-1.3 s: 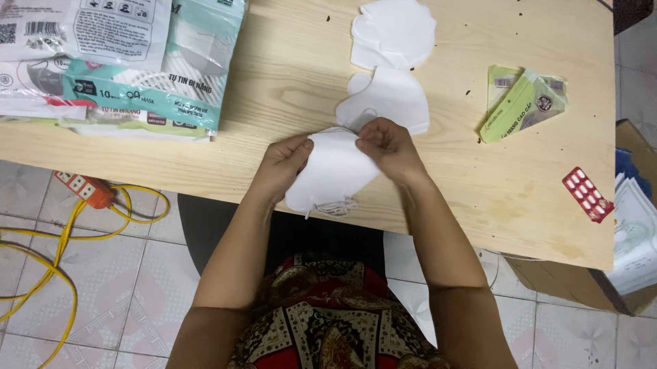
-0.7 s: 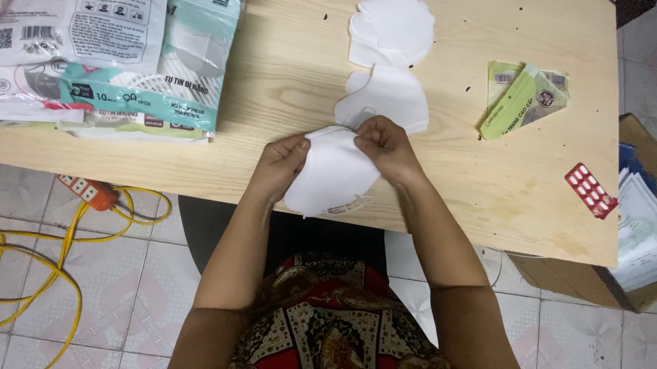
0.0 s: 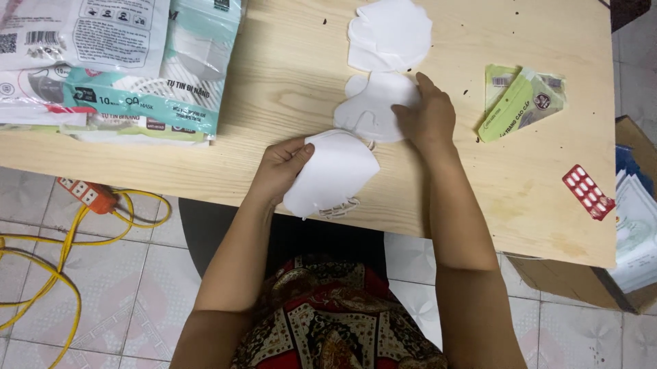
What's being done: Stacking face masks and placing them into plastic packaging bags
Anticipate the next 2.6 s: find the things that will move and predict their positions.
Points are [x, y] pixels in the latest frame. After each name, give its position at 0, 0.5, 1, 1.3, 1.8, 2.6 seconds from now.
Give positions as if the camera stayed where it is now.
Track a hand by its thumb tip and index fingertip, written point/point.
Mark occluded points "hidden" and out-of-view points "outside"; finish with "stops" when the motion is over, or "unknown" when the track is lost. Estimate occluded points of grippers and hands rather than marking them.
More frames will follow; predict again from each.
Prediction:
white folded face mask: [381, 107] [404, 104] [336, 171] [335, 171] [334, 172] hidden
white folded face mask: hidden hidden [389, 105] [389, 105] [383, 108] [341, 171]
right hand: [397, 110]/[419, 76] [447, 90]/[457, 87] [359, 150]/[363, 144] [363, 145]/[366, 138] [408, 112]/[423, 84] [363, 148]/[367, 139]

